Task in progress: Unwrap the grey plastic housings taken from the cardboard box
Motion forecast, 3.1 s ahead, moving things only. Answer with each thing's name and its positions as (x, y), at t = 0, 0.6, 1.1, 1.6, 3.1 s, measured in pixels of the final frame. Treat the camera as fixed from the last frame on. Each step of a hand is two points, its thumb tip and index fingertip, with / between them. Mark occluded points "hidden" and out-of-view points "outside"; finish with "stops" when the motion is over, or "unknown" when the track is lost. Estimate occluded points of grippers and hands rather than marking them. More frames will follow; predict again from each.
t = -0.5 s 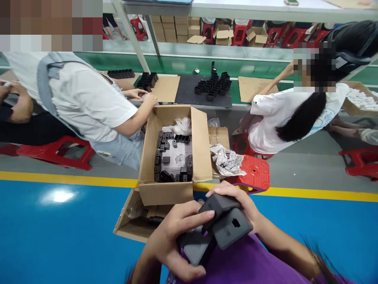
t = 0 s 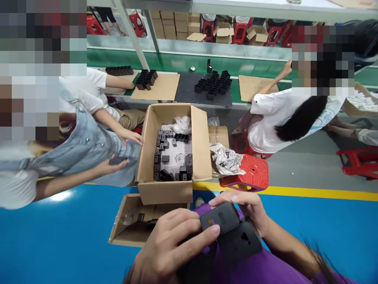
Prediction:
bunch of dark grey plastic housings: (227, 233) (228, 235) (231, 241) (231, 241) (224, 221)
left hand: outside/(218, 230) outside/(218, 232) outside/(219, 242) outside/(218, 241) (218, 268)/(224, 236)
right hand: (237, 248)/(235, 203) (241, 245)/(238, 213) (252, 253)/(242, 223) (256, 254)/(238, 224) (237, 237)/(228, 200)

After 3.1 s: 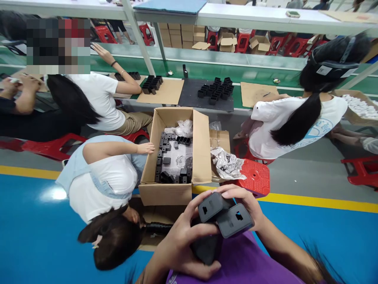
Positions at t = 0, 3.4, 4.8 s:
bunch of dark grey plastic housings: (221, 219) (199, 94) hidden
right hand: (233, 234)/(225, 199) (201, 99)/(200, 91) unknown

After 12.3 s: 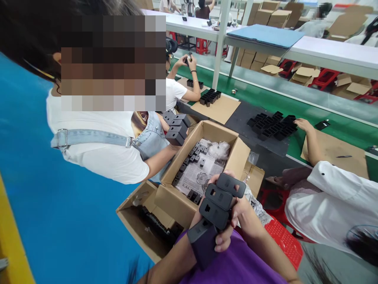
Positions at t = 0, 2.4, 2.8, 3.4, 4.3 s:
bunch of dark grey plastic housings: (221, 199) (250, 121) (251, 125) stops
single dark grey plastic housing: (203, 241) hidden (218, 157) (207, 196) (175, 246)
right hand: (230, 219)/(216, 177) (245, 122)/(247, 119) (230, 157)/(225, 146) (216, 199)/(207, 183) (188, 242)/(180, 222)

